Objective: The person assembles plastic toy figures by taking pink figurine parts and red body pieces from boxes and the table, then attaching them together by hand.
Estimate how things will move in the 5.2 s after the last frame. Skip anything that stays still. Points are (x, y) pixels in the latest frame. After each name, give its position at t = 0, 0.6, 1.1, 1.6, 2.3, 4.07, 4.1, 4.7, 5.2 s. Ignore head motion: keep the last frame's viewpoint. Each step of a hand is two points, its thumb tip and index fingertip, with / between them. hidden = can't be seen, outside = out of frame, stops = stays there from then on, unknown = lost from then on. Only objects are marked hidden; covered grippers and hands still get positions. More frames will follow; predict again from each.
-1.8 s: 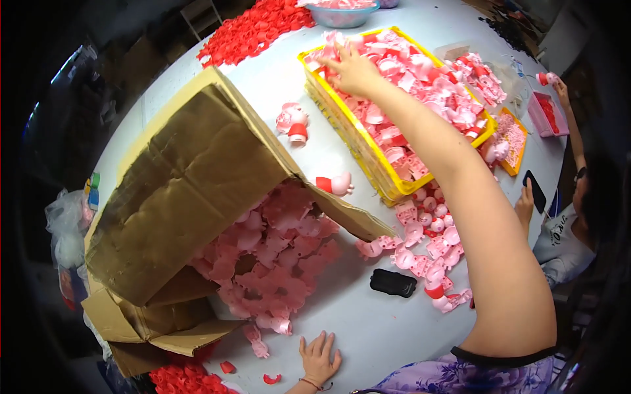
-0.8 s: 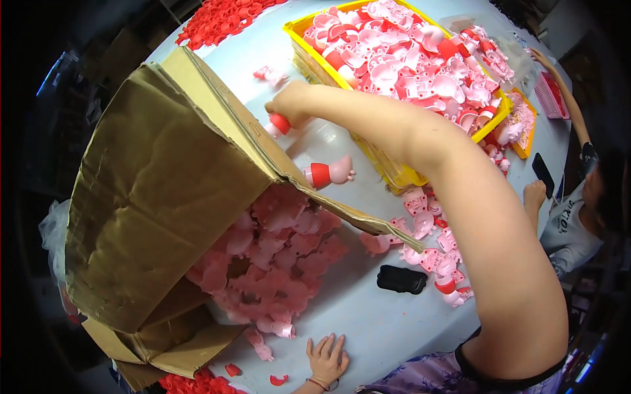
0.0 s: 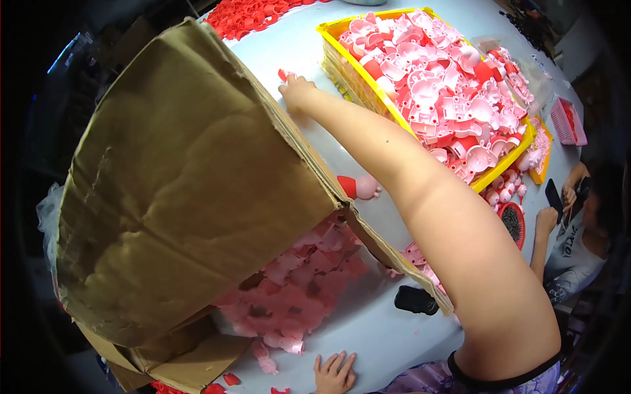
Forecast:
pink pig figure with red dress: (458, 308) (458, 308) (458, 308) (458, 308) (479, 295) hidden hidden hidden hidden
left hand: (351, 372)/(353, 358) (346, 369)/(350, 355) (341, 366)/(347, 353) (339, 364)/(347, 350) (336, 361)/(341, 354) (328, 388)/(330, 386) (321, 390)/(321, 388) (291, 378)/(280, 375) outside/(290, 386)
right hand: (293, 104)/(282, 96) (412, 37)/(407, 27) (473, 160)/(478, 131) (444, 253)/(443, 248) (458, 200)/(447, 183) (363, 368)/(357, 371) (363, 368)/(357, 371) (318, 371)/(308, 374) (269, 354)/(263, 349)

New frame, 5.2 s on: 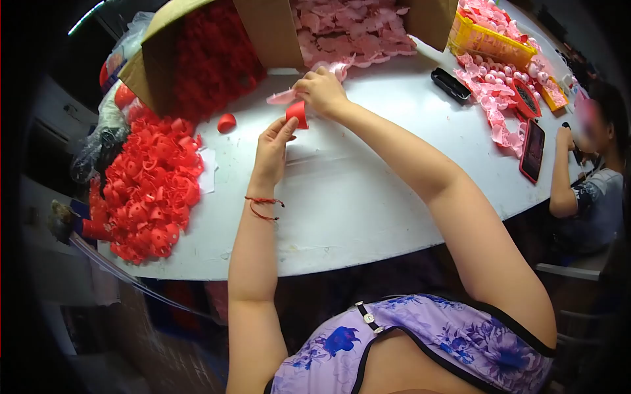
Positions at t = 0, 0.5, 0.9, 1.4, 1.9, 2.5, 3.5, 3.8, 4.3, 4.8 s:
red plastic dress piece: (297, 115) (333, 148) (329, 143) (332, 134) (333, 135) (439, 24) hidden hidden hidden hidden
pink pig figure shell: (283, 97) (325, 123) (333, 118) (346, 111) (340, 117) (454, 14) hidden hidden hidden hidden
pink pig figure shell: hidden hidden hidden hidden hidden hidden (338, 70) (341, 69) (343, 93) (353, 111)
pink pig figure shell: hidden hidden hidden hidden hidden hidden hidden hidden (371, 89) (384, 100)
left hand: (293, 122)/(299, 117) (327, 154)/(326, 146) (321, 148)/(317, 139) (318, 136)/(326, 141) (317, 136)/(316, 134) (323, 142)/(325, 134) (281, 124)/(281, 115) (344, 83)/(338, 65) (344, 104)/(341, 89) (340, 130)/(348, 112)
right hand: (302, 93)/(299, 88) (331, 131)/(326, 129) (338, 135)/(334, 130) (352, 126)/(340, 118) (340, 140)/(339, 126) (448, 19)/(446, 21) (338, 179)/(324, 175) (348, 166)/(335, 161) (369, 120)/(359, 114) (365, 113)/(342, 121)

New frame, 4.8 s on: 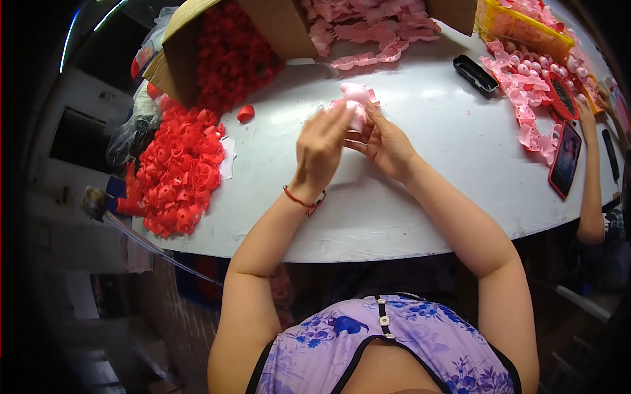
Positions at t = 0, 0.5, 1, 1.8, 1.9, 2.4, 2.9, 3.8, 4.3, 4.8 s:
red plastic dress piece: (246, 113) (246, 113) (306, 112) (340, 133) (341, 134) (342, 133) (473, 3) hidden hidden hidden
pink pig figure shell: (355, 106) (338, 120) (350, 111) (345, 112) (345, 113) (345, 112) outside hidden hidden hidden
pink pig figure shell: (369, 98) (369, 98) (369, 98) (369, 98) (369, 98) (369, 98) (369, 98) (327, 101) (303, 161) (372, 98)
left hand: (344, 125)/(350, 107) (236, 106)/(228, 97) (290, 117)/(291, 110) (327, 144)/(325, 137) (329, 145)/(326, 138) (338, 144)/(326, 121) (335, 145)/(332, 128) (323, 136)/(324, 123) (264, 86)/(260, 86) (325, 123)/(337, 120)
right hand: (370, 107)/(350, 115) (346, 129)/(334, 129) (355, 122)/(343, 119) (342, 142)/(341, 118) (342, 144)/(341, 118) (348, 139)/(342, 121) outside (360, 111)/(356, 102) (320, 175)/(315, 157) (361, 121)/(353, 115)

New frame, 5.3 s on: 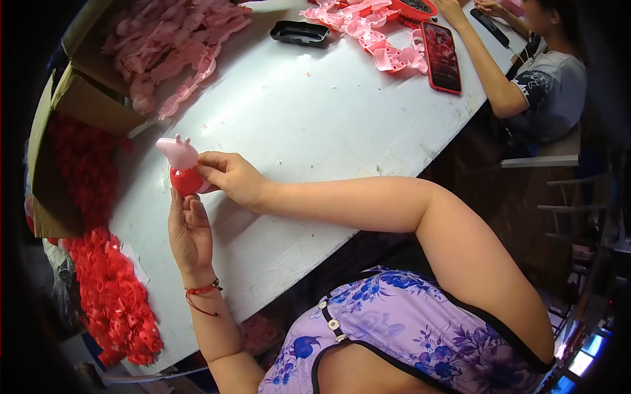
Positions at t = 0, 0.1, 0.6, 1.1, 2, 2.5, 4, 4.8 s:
pink pig figure shell: (179, 156) (178, 158) (174, 163) (174, 163) (174, 165) (240, 52) hidden hidden
red plastic dress piece: (186, 179) (185, 181) (189, 182) (190, 183) (191, 183) (265, 80) hidden hidden
left hand: (172, 194)/(181, 180) (171, 196)/(180, 181) (176, 196)/(187, 184) (176, 198)/(187, 188) (177, 196)/(189, 196) (186, 190)/(194, 194) (207, 187)/(207, 179) (139, 163)/(134, 161)
right hand: (196, 169)/(185, 168) (195, 169)/(185, 168) (204, 164)/(192, 165) (200, 166)/(189, 164) (194, 197)/(183, 179) (265, 69)/(267, 59) (213, 69)/(210, 66) (221, 124)/(234, 85)

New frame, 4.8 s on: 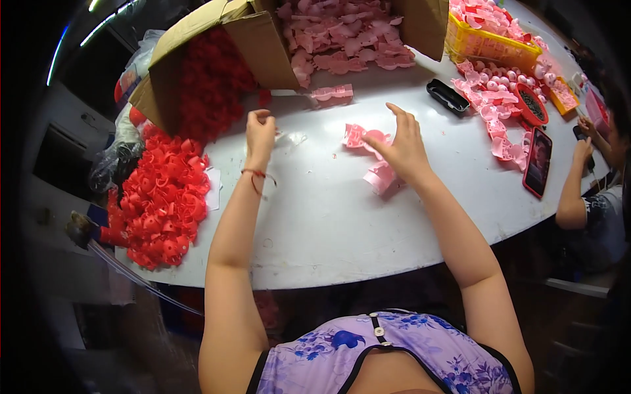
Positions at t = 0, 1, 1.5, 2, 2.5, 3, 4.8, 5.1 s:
pink pig figure shell: (381, 174) (362, 185) (351, 134) (350, 139) (341, 130) (349, 127) (340, 131) (447, 67)
red plastic dress piece: (264, 98) (345, 170) (320, 157) (343, 170) (341, 162) (340, 157) (344, 153) (441, 86)
left hand: (274, 118)/(269, 114) (347, 176)/(346, 169) (328, 162)/(331, 151) (333, 174)/(338, 170) (328, 167)/(328, 158) (324, 167)/(333, 161) (329, 163)/(328, 157) (322, 163)/(325, 159)
right hand: (373, 131)/(393, 110) (361, 182)/(353, 164) (346, 142)/(347, 126) (350, 149)/(345, 141) (351, 144)/(340, 140) (358, 142)/(347, 137) (344, 162)/(341, 147) (446, 80)/(451, 74)

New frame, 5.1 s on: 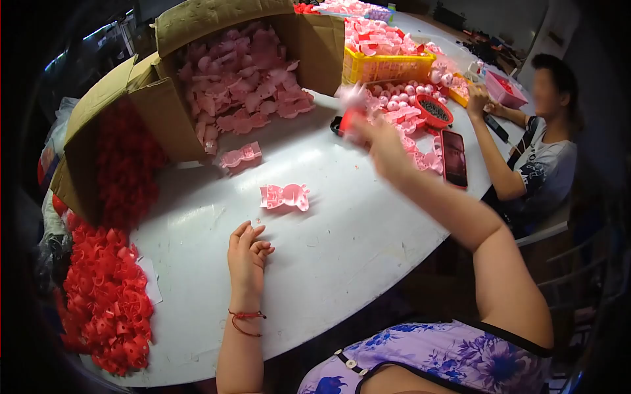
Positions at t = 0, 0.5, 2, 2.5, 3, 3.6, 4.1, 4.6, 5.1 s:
pink pig figure shell: (285, 197) (285, 197) (264, 203) (260, 189) (234, 209) (242, 203) (358, 163) hidden hidden
red plastic dress piece: hidden hidden hidden (256, 214) (246, 226) (250, 227) (357, 186) hidden hidden
left hand: (250, 228)/(252, 222) (258, 232)/(254, 222) (163, 194)/(155, 193) (240, 220)/(250, 219) (229, 224)/(236, 218) (231, 224)/(241, 217) (252, 229)/(257, 221) (258, 232)/(263, 224) (264, 237)/(267, 231)
right hand: (354, 114)/(357, 106) (350, 73)/(349, 64) (275, 213)/(267, 208) (274, 204)/(260, 202) (253, 235)/(247, 221) (257, 230)/(247, 214) (364, 180)/(358, 170) outside (266, 242)/(253, 231)

